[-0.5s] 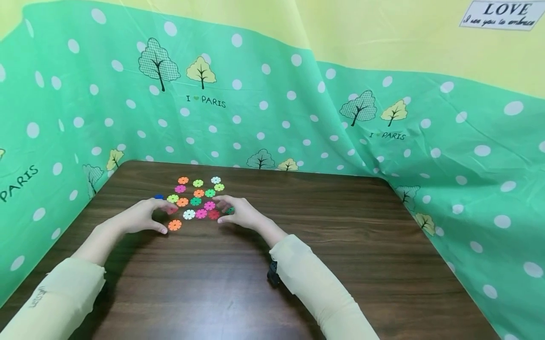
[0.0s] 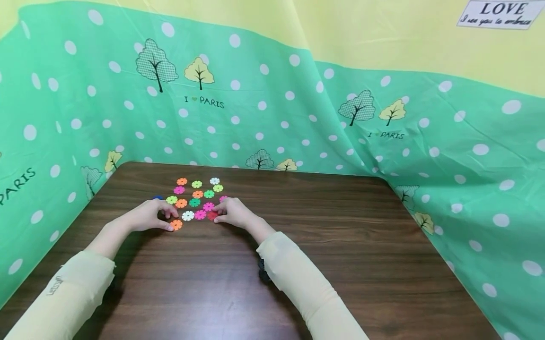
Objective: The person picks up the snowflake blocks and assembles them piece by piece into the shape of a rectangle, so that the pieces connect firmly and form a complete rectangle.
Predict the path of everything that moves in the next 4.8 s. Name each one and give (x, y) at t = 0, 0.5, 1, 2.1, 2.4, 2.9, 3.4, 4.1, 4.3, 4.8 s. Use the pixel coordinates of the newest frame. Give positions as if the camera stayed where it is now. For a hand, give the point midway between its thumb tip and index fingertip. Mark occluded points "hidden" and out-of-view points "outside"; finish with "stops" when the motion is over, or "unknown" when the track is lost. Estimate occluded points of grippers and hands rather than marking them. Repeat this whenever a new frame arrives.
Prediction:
orange snowflake block: (175, 225) (175, 224) (178, 220) (211, 206) (220, 208) (233, 211) (245, 217) (248, 223) (249, 223) (262, 215)
red snowflake block: (212, 215) (213, 215) (216, 212) (252, 198) (255, 202) (258, 209) (257, 216) (258, 222) (260, 222) (271, 212)
left hand: (182, 225) (181, 225) (184, 219) (217, 204) (225, 206) (238, 208) (250, 214) (255, 220) (255, 221) (234, 208)
right hand: (219, 216) (220, 217) (223, 212) (260, 200) (264, 205) (268, 214) (266, 218) (267, 225) (268, 225) (280, 215)

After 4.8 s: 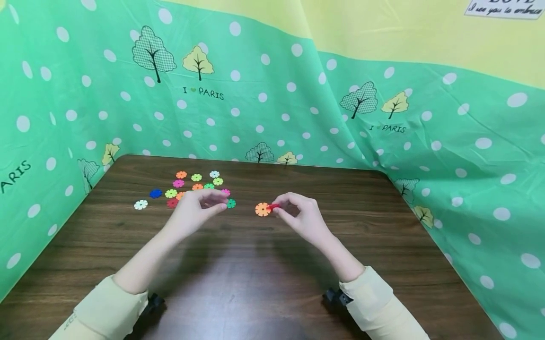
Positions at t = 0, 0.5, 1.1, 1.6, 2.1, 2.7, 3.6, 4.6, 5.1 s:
orange snowflake block: (263, 210) (270, 201) (271, 204) (270, 202) (269, 205) (272, 205) (270, 202) (261, 203) (256, 207)
pink snowflake block: (200, 208) (200, 208) (200, 208) (201, 209) (201, 210) (199, 206) (214, 193) (240, 200) (244, 206)
left hand: (235, 203) (213, 197) (208, 206) (210, 209) (211, 210) (209, 210) (226, 193) (250, 200) (254, 206)
right hand: (281, 210) (287, 204) (283, 205) (282, 203) (281, 206) (283, 205) (279, 208) (268, 207) (264, 211)

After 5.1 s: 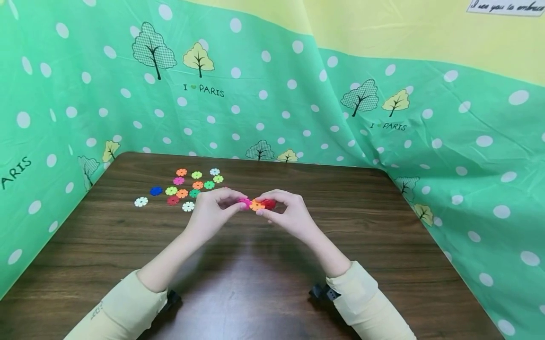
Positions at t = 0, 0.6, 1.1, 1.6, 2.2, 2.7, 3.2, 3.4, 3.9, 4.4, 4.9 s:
orange snowflake block: (257, 205) (259, 208) (258, 213) (260, 210) (271, 209) (275, 208) (275, 208) (276, 208) (278, 207) (278, 205) (282, 203)
red snowflake block: (269, 204) (270, 207) (270, 210) (271, 208) (283, 209) (287, 208) (286, 205) (287, 206) stops
pink snowflake block: (245, 203) (247, 206) (249, 209) (249, 209) (259, 205) (263, 205) (263, 206) (264, 207) (266, 205) stops
left hand: (255, 204) (256, 206) (257, 211) (254, 209) (224, 202) (202, 200) (197, 208) (197, 209) (196, 210) (194, 209) (200, 202)
right hand: (265, 209) (265, 211) (264, 215) (266, 212) (275, 211) (279, 211) stops

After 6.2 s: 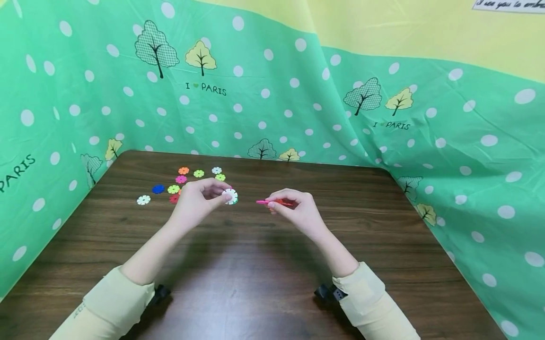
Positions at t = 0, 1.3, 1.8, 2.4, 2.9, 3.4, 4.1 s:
orange snowflake block: (281, 201) (279, 207) (277, 210) (272, 209) (279, 204) (283, 203) (284, 202)
red snowflake block: (290, 202) (287, 208) (285, 212) (282, 213) (288, 207) (292, 205) (292, 204)
white snowflake block: (230, 196) (246, 206) (245, 208) (248, 210) (255, 206) (259, 205) (260, 204)
left hand: (238, 195) (254, 204) (254, 206) (255, 207) (249, 195) (242, 190) (240, 200)
right hand: (276, 205) (270, 210) (268, 211) (268, 213) (273, 209) (278, 208) (278, 206)

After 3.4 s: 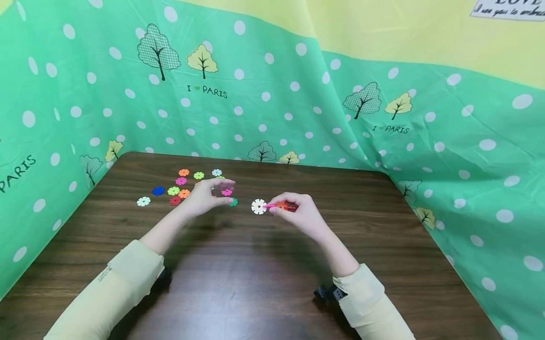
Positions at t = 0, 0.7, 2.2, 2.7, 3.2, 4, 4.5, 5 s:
green snowflake block: (233, 202) (231, 203) (230, 202) (231, 195) (235, 193) (244, 200) stops
left hand: (242, 192) (240, 201) (241, 203) (241, 195) (245, 194) (252, 201) stops

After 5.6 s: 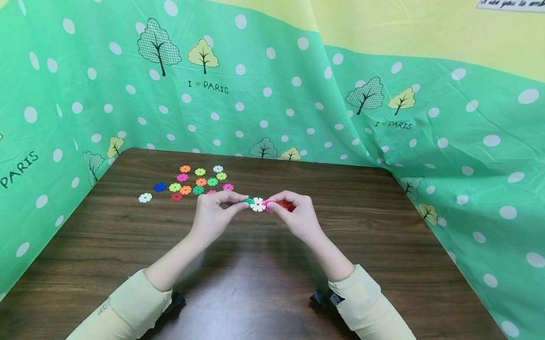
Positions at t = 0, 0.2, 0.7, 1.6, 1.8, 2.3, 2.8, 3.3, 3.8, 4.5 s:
pink snowflake block: (267, 203) (267, 203) (266, 200) (269, 204) (274, 202) (285, 200) (283, 200) (281, 202) (287, 201) (288, 199)
white snowflake block: (258, 204) (258, 204) (255, 199) (259, 205) (264, 202) (276, 199) (276, 195) stops
green snowflake block: (249, 201) (249, 201) (246, 195) (249, 201) (253, 199) (267, 192) (269, 189) stops
pink snowflake block: (211, 193) (211, 193) (211, 193) (211, 193) (211, 193) (211, 193) (211, 193) (211, 197) (210, 192) (227, 179)
left hand: (256, 203) (256, 202) (253, 196) (256, 202) (248, 197) (223, 185) (221, 192) (219, 197) (220, 195) (237, 179)
right hand: (275, 205) (275, 205) (277, 204) (273, 209) (278, 206) (286, 196) (286, 197) (285, 196) (285, 200) (282, 194)

